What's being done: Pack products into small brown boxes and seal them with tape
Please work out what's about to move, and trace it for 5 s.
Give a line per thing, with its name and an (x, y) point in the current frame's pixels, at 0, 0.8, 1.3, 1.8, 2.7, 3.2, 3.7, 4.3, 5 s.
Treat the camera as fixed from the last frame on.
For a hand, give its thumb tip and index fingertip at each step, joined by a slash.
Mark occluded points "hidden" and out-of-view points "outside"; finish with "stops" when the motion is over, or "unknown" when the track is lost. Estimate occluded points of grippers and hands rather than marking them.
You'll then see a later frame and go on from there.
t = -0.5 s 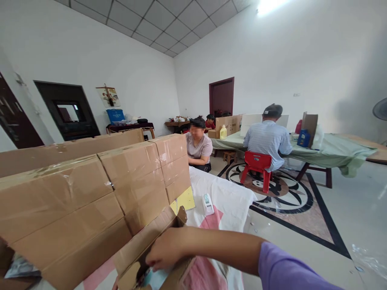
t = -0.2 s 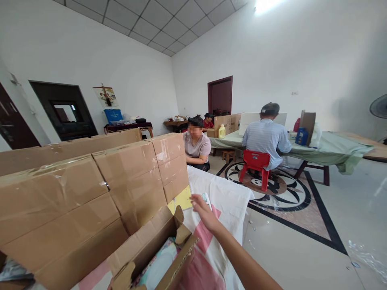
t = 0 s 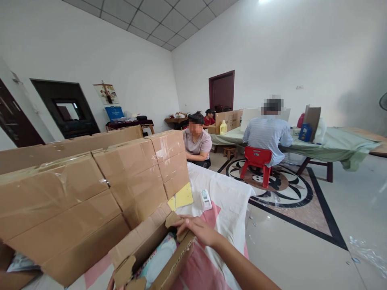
small brown cardboard box with taped flaps: (154, 256) (153, 264) (160, 260) (149, 270) (149, 270) (149, 270) (149, 270) (149, 270) (154, 256)
strip of clear tape: hidden hidden hidden hidden hidden (207, 202) (206, 206) (199, 213) (178, 232)
right hand: (187, 219)/(178, 236) (185, 236)/(178, 221) (200, 216)/(195, 211) (208, 188)/(205, 187) (207, 189)/(203, 188) (206, 189)/(203, 188) (207, 188)/(205, 187) (202, 206)/(203, 211) (180, 219)/(180, 225)

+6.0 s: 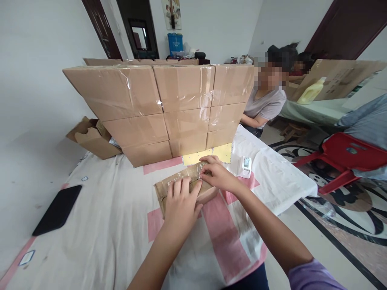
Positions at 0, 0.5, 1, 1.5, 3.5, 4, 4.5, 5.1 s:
small brown cardboard box with taped flaps: (184, 188) (184, 188) (183, 189) (185, 187) hidden (188, 190) (201, 191) (187, 188)
small blue-edged label sticker: (85, 178) (85, 178) hidden hidden (78, 175) (105, 155) (251, 206) (224, 182)
left hand: (196, 201)/(200, 182) (196, 197)/(200, 184) (195, 193)/(199, 180) (199, 193)/(202, 183) (83, 178)/(85, 175) (109, 155)/(110, 155) (239, 202)/(238, 210) (186, 204)/(181, 175)
right hand: (201, 175)/(201, 179) (200, 176)/(204, 169) (201, 176)/(203, 163) (204, 184)/(203, 159) unknown

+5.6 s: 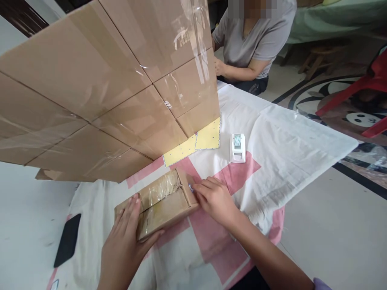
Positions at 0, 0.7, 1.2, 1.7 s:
small brown cardboard box with taped flaps: (160, 205) (159, 205) (144, 216) (139, 222)
small blue-edged label sticker: (191, 188) (190, 187) (178, 208) hidden
left hand: (161, 227)/(139, 198) (158, 224)/(140, 199) (141, 235)/(118, 228) (173, 229)/(147, 238)
right hand: (198, 189)/(192, 189) (199, 194)/(189, 191) (187, 205)/(182, 203) (176, 223)/(173, 203)

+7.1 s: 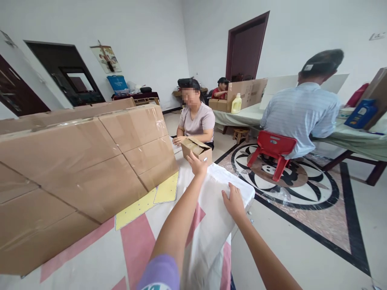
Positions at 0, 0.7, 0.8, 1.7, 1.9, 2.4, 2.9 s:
small brown cardboard box with taped flaps: (197, 151) (160, 165) (160, 165) hidden hidden hidden hidden
small blue-edged label sticker: (205, 160) (141, 183) hidden hidden hidden hidden hidden
left hand: (206, 159)/(192, 152) outside outside outside outside outside outside
right hand: (224, 191)/(227, 183) (60, 253)/(67, 263) outside outside outside outside outside

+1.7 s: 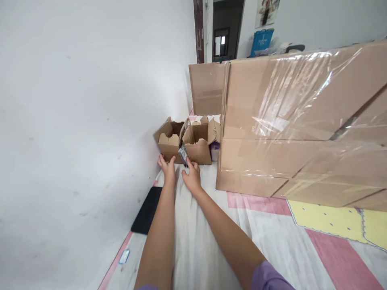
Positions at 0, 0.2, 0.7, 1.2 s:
small brown cardboard box with notched flaps: (171, 141) (171, 141) (174, 145) (181, 145)
white printed soft product packet: (184, 155) (184, 155) (188, 157) (192, 163)
left hand: (173, 157)/(161, 153) (174, 159)/(163, 153) (168, 155)/(169, 155) (167, 155)/(170, 153)
right hand: (184, 171)/(186, 158) (184, 171)/(186, 158) (185, 170)/(188, 159) (187, 170)/(187, 166)

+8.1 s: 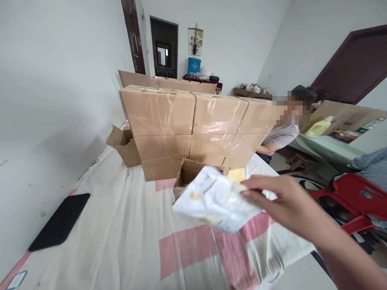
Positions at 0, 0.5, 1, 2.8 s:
small brown cardboard box with notched flaps: (190, 176) (190, 176) (190, 176) (196, 195)
white printed soft product packet: (215, 200) (194, 182) hidden hidden
right hand: (242, 194)/(237, 198) (207, 178)/(205, 182) (243, 179)/(241, 188) (243, 195)/(237, 184)

